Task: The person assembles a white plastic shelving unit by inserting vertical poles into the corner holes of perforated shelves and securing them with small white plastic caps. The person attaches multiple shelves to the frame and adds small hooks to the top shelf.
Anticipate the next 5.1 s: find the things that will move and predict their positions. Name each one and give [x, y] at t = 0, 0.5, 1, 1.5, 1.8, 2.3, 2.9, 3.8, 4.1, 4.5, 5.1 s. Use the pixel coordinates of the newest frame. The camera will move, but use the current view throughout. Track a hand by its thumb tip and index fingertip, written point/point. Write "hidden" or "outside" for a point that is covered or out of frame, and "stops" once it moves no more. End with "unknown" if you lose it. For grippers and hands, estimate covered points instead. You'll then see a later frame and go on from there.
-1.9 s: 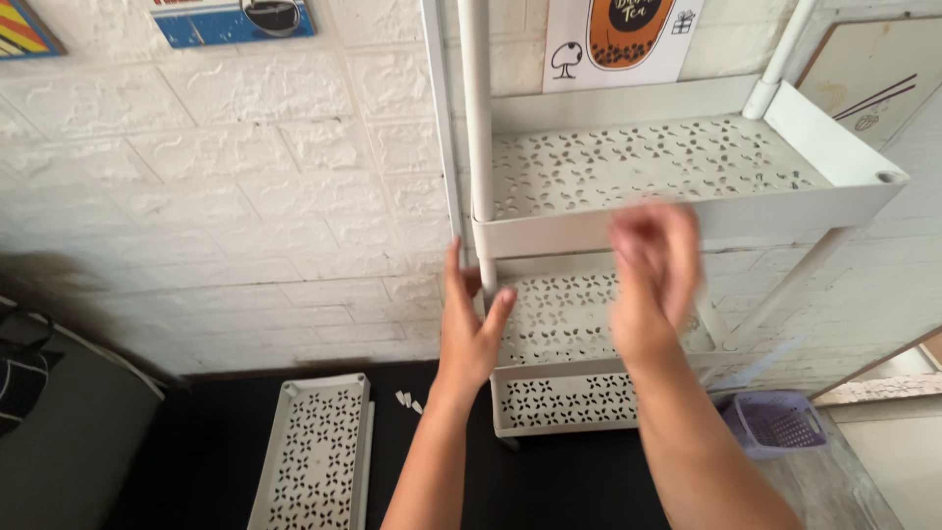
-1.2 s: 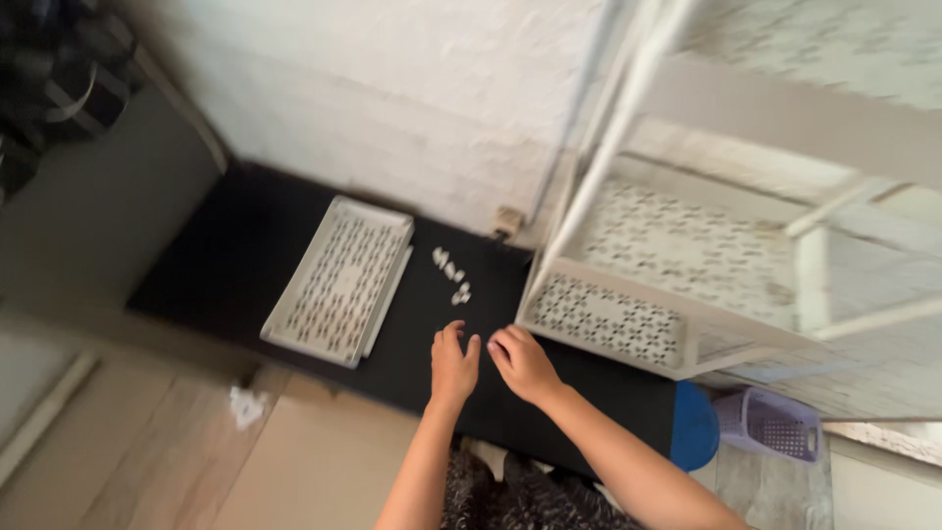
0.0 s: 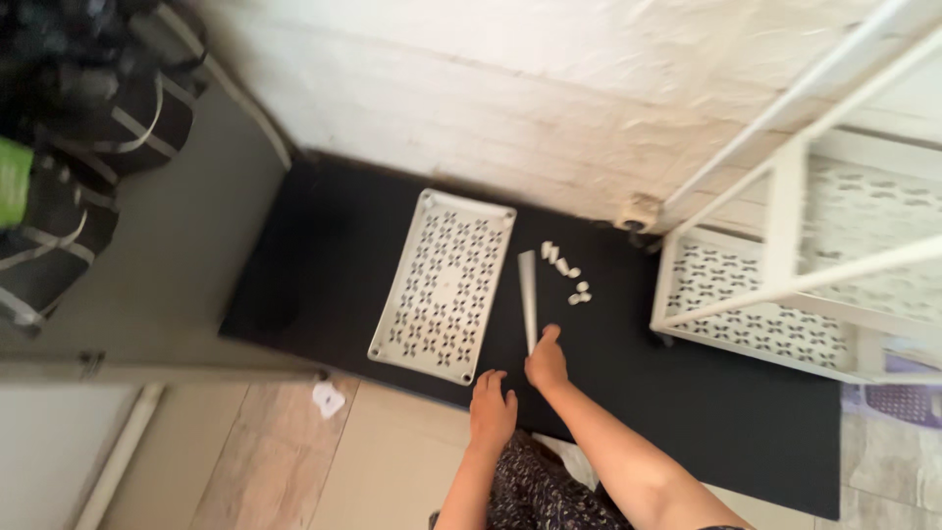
white plastic pole: [528, 305] [702, 341] outside hidden hidden hidden hidden hidden hidden hidden hidden
left hand: [512, 388]/[504, 367] [646, 358]/[654, 351] outside outside outside outside outside outside [738, 416]/[730, 385] [569, 422]/[562, 402] [466, 387]/[466, 377]
right hand: [528, 353]/[545, 327] [644, 355]/[641, 362] outside unknown

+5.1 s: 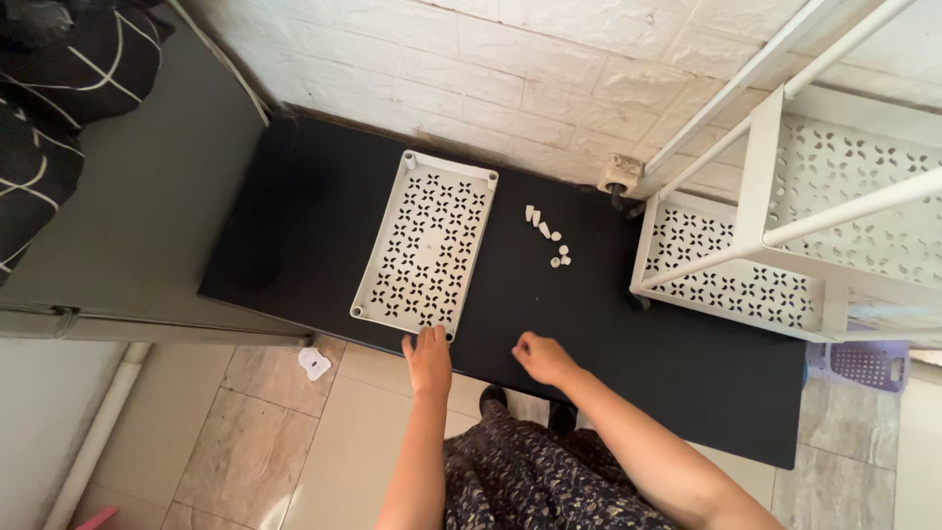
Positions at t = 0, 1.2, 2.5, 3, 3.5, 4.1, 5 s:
white perforated shelf tray: [427, 244] [525, 310] [539, 295] [616, 304] [629, 330] [636, 334] [638, 344]
small white plastic cap: [565, 261] [565, 261] [551, 280] [550, 305] [545, 329] [539, 337] [475, 334]
left hand: [443, 341]/[444, 332] [487, 368]/[491, 366] [437, 323]/[420, 317] [530, 345]/[519, 292] [540, 352]/[535, 301] [545, 354]/[537, 300] [528, 357]/[518, 307]
right hand: [510, 347]/[519, 346] [576, 290]/[583, 282] [549, 287]/[552, 269] [549, 319]/[554, 298] [550, 346]/[550, 324] [544, 350]/[547, 331] [520, 343]/[528, 334]

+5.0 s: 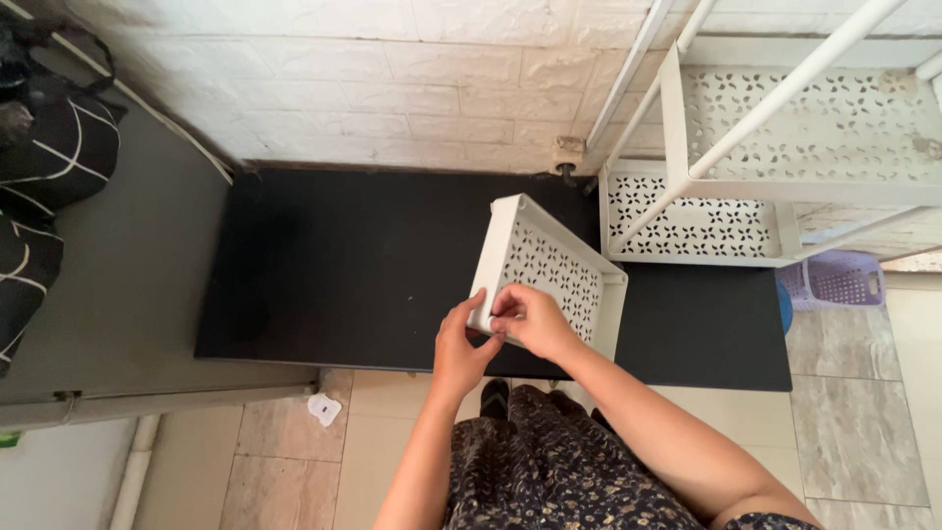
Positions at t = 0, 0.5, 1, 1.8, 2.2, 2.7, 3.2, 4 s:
white perforated shelf tray: [551, 278] [524, 300] [527, 303] [532, 302] [534, 293] [553, 307] [564, 319] [565, 329]
small white plastic cap: [454, 327] [435, 333] hidden hidden hidden hidden hidden hidden
small white plastic cap: [520, 238] [520, 238] [520, 238] [518, 225] [518, 226] [545, 248] [532, 259] [538, 262]
left hand: [501, 333]/[481, 289] [445, 337]/[431, 306] [445, 334]/[433, 307] [449, 276]/[444, 268] [478, 275]/[462, 235] [506, 290]/[485, 241] [523, 307]/[503, 252] [531, 316]/[512, 259]
right hand: [492, 323]/[498, 312] [509, 356]/[499, 343] [497, 333]/[500, 329] [515, 229]/[520, 224] [529, 232]/[523, 223] [546, 261]/[543, 244] [538, 261]/[537, 257] [539, 257]/[556, 267]

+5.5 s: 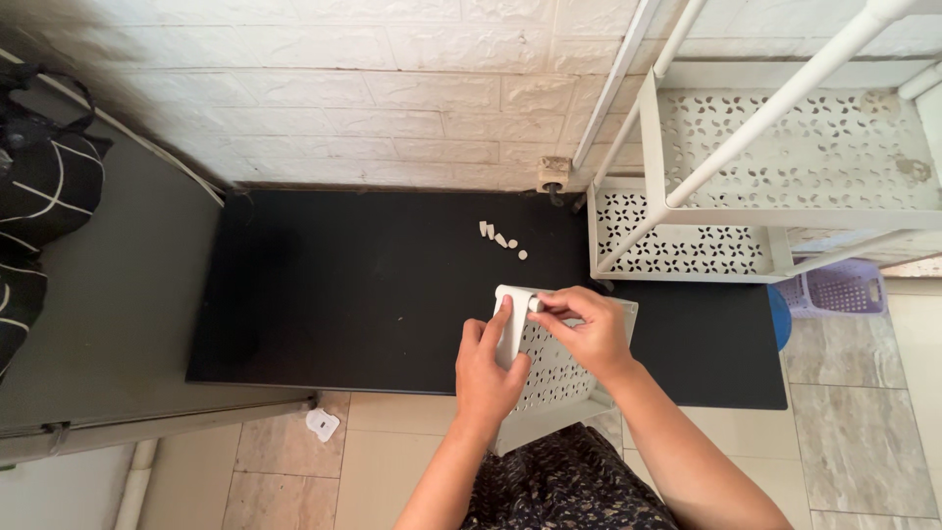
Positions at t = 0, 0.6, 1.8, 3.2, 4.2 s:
white perforated shelf tray: [559, 365] [560, 374] [495, 341] [498, 347] [546, 310]
small white plastic cap: [534, 303] [527, 302] [416, 291] hidden hidden
small white plastic cap: [523, 255] [523, 255] [522, 246] [604, 307] [550, 270]
left hand: [519, 357]/[506, 298] [519, 363]/[510, 308] [413, 318]/[406, 290] [517, 309]/[524, 290] [528, 314]/[497, 284]
right hand: [537, 315]/[543, 297] [527, 312]/[523, 294] [517, 248]/[524, 240] [604, 319]/[608, 303] [548, 284]/[557, 263]

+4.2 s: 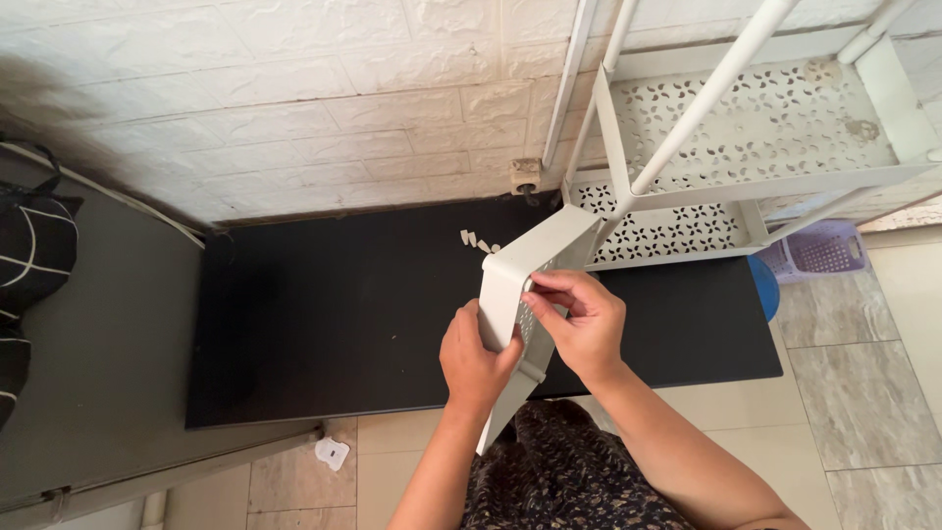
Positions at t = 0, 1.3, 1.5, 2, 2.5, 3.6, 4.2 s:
white perforated shelf tray: [533, 321] [553, 331] [558, 334] [561, 337] [555, 342] [450, 353] [457, 359]
small white plastic cap: [528, 284] [541, 309] [535, 308] [533, 303] [532, 300] [359, 326] [366, 322]
left hand: [516, 328]/[482, 303] [512, 343]/[487, 310] [516, 346]/[492, 312] [519, 348]/[496, 313] [519, 351]/[499, 314] [373, 333]/[367, 327] [374, 333]/[356, 324]
right hand: [530, 297]/[535, 277] [543, 325]/[556, 296] [540, 324]/[559, 294] [535, 306]/[547, 297] [527, 314]/[541, 278] [502, 243]/[504, 233] [486, 245]/[486, 234]

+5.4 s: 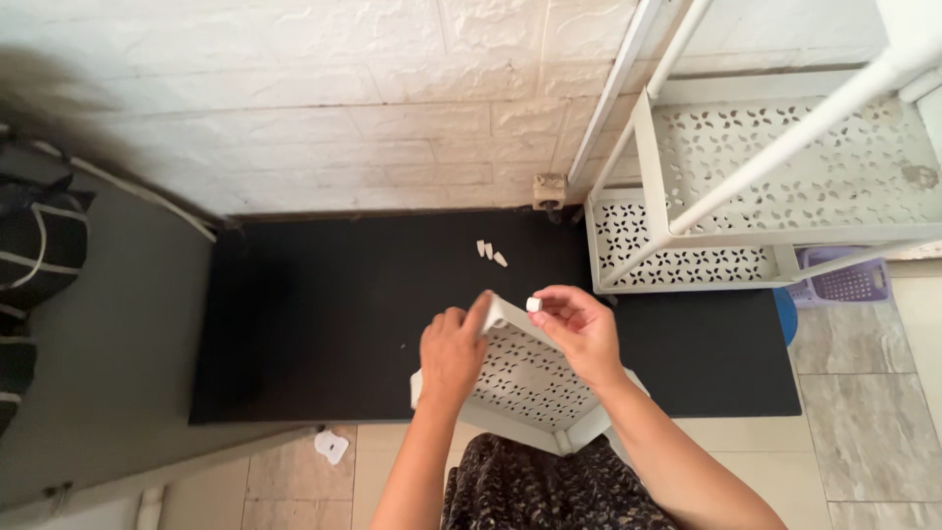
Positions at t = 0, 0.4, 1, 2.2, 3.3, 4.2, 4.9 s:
white perforated shelf tray: [523, 377] [527, 394] [578, 387] [569, 390] [571, 388] [505, 359] [564, 392]
small white plastic cap: [533, 305] [542, 325] [536, 333] [543, 333] [495, 309] hidden hidden
left hand: [480, 334]/[486, 292] [476, 331]/[481, 306] [524, 340]/[519, 323] [534, 352]/[530, 333] [493, 336]/[488, 331] [438, 349]/[426, 328] [538, 460]/[540, 442]
right hand: [537, 317]/[536, 297] [544, 336]/[545, 320] [538, 341]/[542, 328] [554, 337]/[562, 341] [534, 348]/[546, 319] [532, 412]/[530, 404] [624, 447]/[617, 446]

